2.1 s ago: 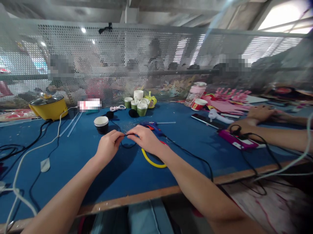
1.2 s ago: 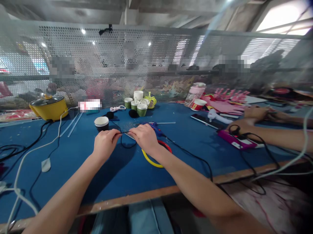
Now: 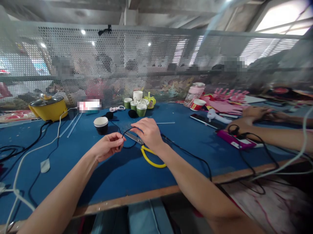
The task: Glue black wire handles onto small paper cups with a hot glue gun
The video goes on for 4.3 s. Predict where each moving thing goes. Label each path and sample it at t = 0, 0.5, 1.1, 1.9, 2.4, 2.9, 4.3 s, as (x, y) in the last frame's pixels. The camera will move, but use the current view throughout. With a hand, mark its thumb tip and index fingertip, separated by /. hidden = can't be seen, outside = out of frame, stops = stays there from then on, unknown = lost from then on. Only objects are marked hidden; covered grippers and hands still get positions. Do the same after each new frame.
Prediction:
short black wire handle: (130, 129) (129, 129) (128, 127) (128, 127) (127, 125) (128, 126) (125, 135)
left hand: (125, 140)/(122, 140) (128, 143)/(127, 138) (129, 142)/(125, 141) (131, 144)/(127, 143) (125, 136)/(124, 139) (129, 140)/(126, 143) (116, 127)/(119, 130)
right hand: (130, 128)/(131, 126) (128, 129)/(131, 130) (129, 128)/(131, 127) (131, 128)/(128, 128) (130, 128)/(130, 123) (132, 126)/(130, 125) (135, 121)/(135, 128)

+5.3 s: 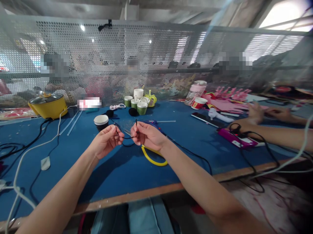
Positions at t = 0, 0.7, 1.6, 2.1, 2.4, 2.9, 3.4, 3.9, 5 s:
short black wire handle: (128, 138) (127, 137) (127, 138) (124, 131) (123, 132) (124, 127) (120, 127) (118, 128) (118, 129)
blue hot glue gun: (154, 124) (154, 124) (154, 124) (154, 124) (153, 124) (151, 120) (147, 117) (143, 122) (142, 122)
left hand: (118, 128)/(118, 132) (119, 128)/(118, 130) (119, 128)/(118, 127) (120, 128)/(121, 129) (124, 131)/(124, 133) (127, 129)/(129, 132) (119, 130)/(123, 132) stops
right hand: (137, 124)/(137, 131) (136, 124)/(134, 127) (136, 123)/(136, 128) (135, 121)/(135, 123) (150, 118)/(151, 119) (153, 125)/(154, 122) (142, 126)/(142, 130) (140, 130)/(146, 137) (141, 130)/(149, 138)

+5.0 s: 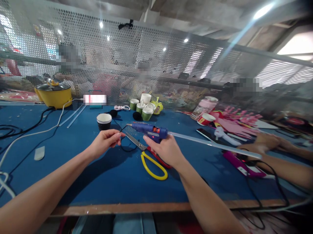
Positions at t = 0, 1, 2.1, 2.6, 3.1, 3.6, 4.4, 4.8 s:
left hand: (122, 133)/(125, 137) (121, 132)/(124, 135) (120, 130)/(123, 134) (122, 131)/(124, 135) (120, 130)/(122, 134) (121, 131)/(123, 135) (108, 124)/(112, 124) (108, 124)/(112, 124)
right hand: (145, 137)/(152, 147) (146, 137)/(150, 146) (146, 137)/(148, 145) (145, 136)/(146, 143) (145, 137)/(151, 147) stops

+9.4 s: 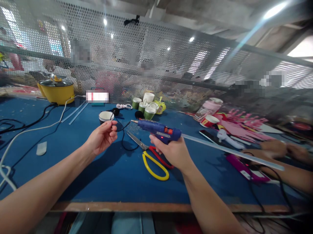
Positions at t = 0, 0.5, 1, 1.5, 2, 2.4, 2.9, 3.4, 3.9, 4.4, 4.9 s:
short black wire handle: (118, 130) (117, 129) (118, 129) (117, 124) (117, 122) (121, 125) (131, 109) (130, 104) (120, 112) (117, 115) (114, 117)
black paper cup with white inside: (106, 118) (106, 118) (106, 118) (106, 118) (106, 118) (106, 118) (107, 118) (113, 130) (112, 135) stops
blue hot glue gun: (163, 131) (161, 131) (159, 129) (158, 123) (156, 133) stops
left hand: (112, 123)/(115, 122) (111, 121)/(114, 121) (112, 121)/(115, 121) (112, 112)/(114, 114) (120, 116)/(121, 121) (129, 125)/(125, 132) (107, 123)/(106, 106) (117, 136)/(111, 114) (107, 120)/(109, 114) (112, 118)/(110, 119) (109, 122)/(107, 123)
right hand: (150, 136)/(155, 146) (150, 137)/(154, 146) (150, 136)/(150, 140) (157, 123)/(161, 132) (154, 126)/(155, 129) (126, 125)/(126, 127) (139, 113)/(139, 114) (135, 111)/(137, 113) (126, 119)/(127, 120) (124, 118)/(124, 120) (120, 122)/(120, 123)

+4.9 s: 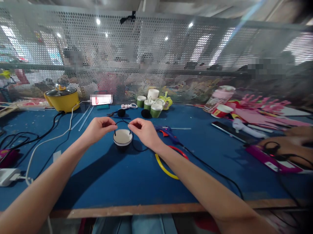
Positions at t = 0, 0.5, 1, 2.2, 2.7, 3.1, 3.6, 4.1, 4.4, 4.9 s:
short black wire handle: (122, 121) (122, 124) (122, 125) (126, 129) (135, 143) (137, 146) (138, 148) stops
black paper cup with white inside: (123, 140) (123, 140) (123, 140) (129, 142) (135, 149) (138, 151) (140, 150) (141, 150) (141, 150) (139, 148)
left hand: (118, 127)/(116, 128) (118, 129)/(116, 131) (118, 129)/(115, 132) (129, 152)/(123, 144) (137, 161)/(134, 145) (138, 163)/(134, 150) (139, 162)/(135, 156) (139, 161)/(136, 160) (138, 161)/(136, 160) (136, 159)/(133, 158)
right hand: (129, 125)/(129, 126) (129, 128)/(129, 129) (130, 129)/(129, 130) (132, 132)/(131, 130) (137, 140)/(136, 136) (139, 139)/(139, 139) (144, 138)/(141, 139) (148, 138)/(144, 140) (148, 137)/(144, 140) (145, 142)/(141, 136)

